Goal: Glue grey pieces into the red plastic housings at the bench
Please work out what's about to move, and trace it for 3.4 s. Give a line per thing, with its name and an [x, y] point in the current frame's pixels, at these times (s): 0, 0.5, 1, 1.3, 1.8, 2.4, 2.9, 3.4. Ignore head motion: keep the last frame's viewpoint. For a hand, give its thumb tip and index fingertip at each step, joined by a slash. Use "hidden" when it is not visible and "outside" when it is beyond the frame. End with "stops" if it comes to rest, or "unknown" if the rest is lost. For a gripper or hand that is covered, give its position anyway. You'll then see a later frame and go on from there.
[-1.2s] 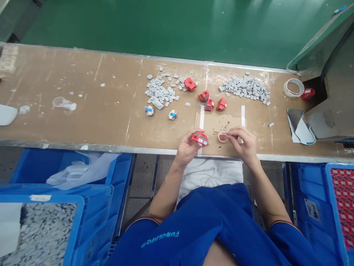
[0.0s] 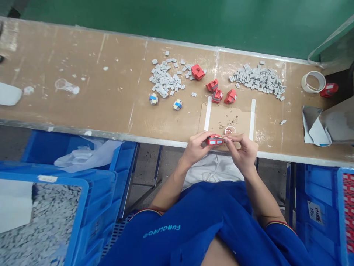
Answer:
red plastic housing: [214, 140] [214, 141] [212, 139] [212, 139] [210, 144] [219, 155] [220, 162] [223, 159]
thin glue applicator stick: [222, 137] [224, 137] [234, 134] stops
small grey plastic piece: hidden hidden hidden hidden [244, 97] [227, 151] [227, 159] [227, 158]
left hand: [217, 144]/[218, 137] [217, 144]/[218, 137] [214, 144]/[216, 131] [214, 144]/[216, 131] [213, 149]/[214, 135] [223, 159]/[225, 145] [222, 164]/[227, 153] [225, 168]/[230, 151]
right hand: [226, 139]/[226, 142] [231, 139]/[232, 141] [248, 116]/[244, 111] [238, 88]/[235, 87] [243, 99]/[240, 101] [229, 154]/[228, 159] [231, 165]/[225, 165] [230, 163]/[225, 163]

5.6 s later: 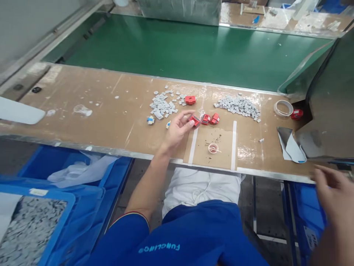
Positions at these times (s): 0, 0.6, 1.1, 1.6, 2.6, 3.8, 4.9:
red plastic housing: [195, 120] [193, 148] [195, 150] [199, 153] [198, 154] [197, 157] [198, 166]
thin glue applicator stick: [216, 150] [214, 149] [219, 146] [206, 150] [216, 149] stops
small grey plastic piece: hidden hidden hidden hidden hidden [235, 129] [203, 164]
left hand: [196, 122]/[195, 113] [195, 154]/[198, 145] [197, 158]/[198, 147] [201, 158]/[202, 148] [200, 157]/[201, 149] [198, 161]/[201, 148] [200, 169]/[205, 160]
right hand: [295, 167]/[295, 166] [214, 150]/[211, 151] [222, 146]/[225, 147] [210, 153]/[211, 153] [216, 148]/[216, 142] [239, 133]/[234, 131] [205, 167]/[204, 174]

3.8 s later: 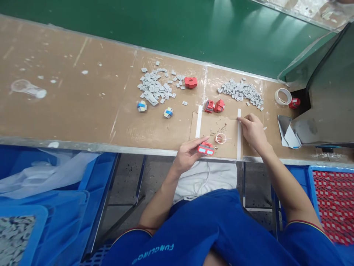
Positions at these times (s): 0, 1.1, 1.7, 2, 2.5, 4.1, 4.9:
red plastic housing: [206, 149] [210, 159] [214, 160] [212, 162] [212, 165] [204, 177] [291, 165]
small grey plastic piece: [238, 118] [216, 156] [221, 159] [218, 159] [216, 162] [208, 175] [295, 168]
left hand: [208, 153]/[209, 138] [212, 161]/[218, 151] [218, 165]/[219, 149] [216, 164]/[219, 153] [215, 168]/[218, 157] [205, 180]/[214, 170] [206, 96]/[204, 84]
right hand: [243, 122]/[237, 121] [220, 159]/[218, 166] [223, 161]/[222, 164] [222, 163]/[220, 172] [220, 167]/[217, 167] [212, 178]/[213, 184] [299, 173]/[298, 178]

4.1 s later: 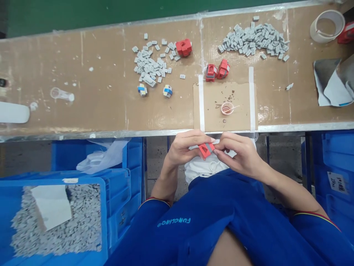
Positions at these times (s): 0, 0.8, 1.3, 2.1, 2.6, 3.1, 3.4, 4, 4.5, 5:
red plastic housing: [206, 149] [329, 127] hidden hidden hidden hidden hidden hidden hidden hidden
red plastic housing: [184, 48] [184, 48] [185, 55] [198, 115] [207, 118] [212, 119] [213, 120] [212, 120] stops
thin glue applicator stick: [232, 108] [232, 108] [232, 108] [232, 108] [232, 102] [228, 109] [220, 112] [232, 105] stops
small grey plastic piece: [211, 147] [336, 129] hidden hidden hidden hidden hidden hidden hidden hidden
left hand: [209, 152]/[217, 140] [200, 55]/[197, 39] [192, 44]/[188, 37] [192, 115]/[203, 112] [213, 124]/[211, 114] [215, 124]/[213, 115] [215, 124]/[214, 116] [215, 124]/[214, 116] [213, 124]/[214, 112] [212, 124]/[213, 111]
right hand: [215, 149]/[217, 156] [342, 135]/[340, 143] unknown

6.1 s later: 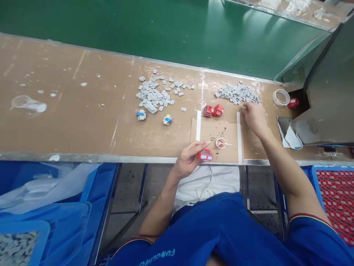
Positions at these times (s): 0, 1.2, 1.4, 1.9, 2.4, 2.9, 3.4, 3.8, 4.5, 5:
red plastic housing: [205, 154] [216, 171] [215, 169] [219, 175] [220, 175] [223, 176] [222, 183] [220, 182] [214, 184] [216, 180]
small grey plastic piece: [243, 109] [224, 170] [222, 168] [225, 174] [224, 173] [227, 173] [226, 181] [224, 180] [218, 183] [220, 177]
left hand: [205, 157]/[209, 142] [221, 177]/[222, 161] [219, 174]/[221, 161] [222, 180]/[226, 166] [224, 178]/[228, 167] [225, 182]/[230, 167] [224, 188]/[230, 176] [223, 190]/[228, 176] [216, 187]/[222, 178] [216, 191]/[218, 173]
right hand: [245, 112]/[241, 111] [225, 169]/[225, 174] [226, 171]/[223, 175] [226, 174]/[224, 174] [228, 176]/[228, 183] [230, 178]/[227, 179] [229, 185]/[226, 187] [226, 184]/[225, 189] [222, 186]/[222, 193] [222, 186]/[223, 189]

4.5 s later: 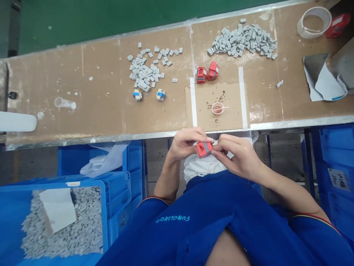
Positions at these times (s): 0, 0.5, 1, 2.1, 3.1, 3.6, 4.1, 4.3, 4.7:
red plastic housing: [204, 149] [208, 145] [229, 143] hidden hidden hidden hidden hidden hidden
red plastic housing: [201, 75] [201, 75] [201, 75] [183, 99] [194, 113] [197, 117] [201, 120] stops
thin glue applicator stick: [222, 108] [222, 108] [222, 108] [222, 108] [222, 101] [224, 103] [206, 112] [205, 113] [220, 106]
small grey plastic piece: [209, 147] [213, 142] [235, 141] hidden hidden hidden hidden hidden hidden
left hand: [208, 151]/[213, 142] [205, 154]/[213, 139] [204, 125]/[212, 109] [176, 95]/[186, 96] [200, 121]/[199, 102] [203, 120]/[201, 114] [208, 124]/[206, 116] stops
right hand: [213, 150]/[215, 157] [216, 150]/[217, 154] [240, 152]/[248, 159] unknown

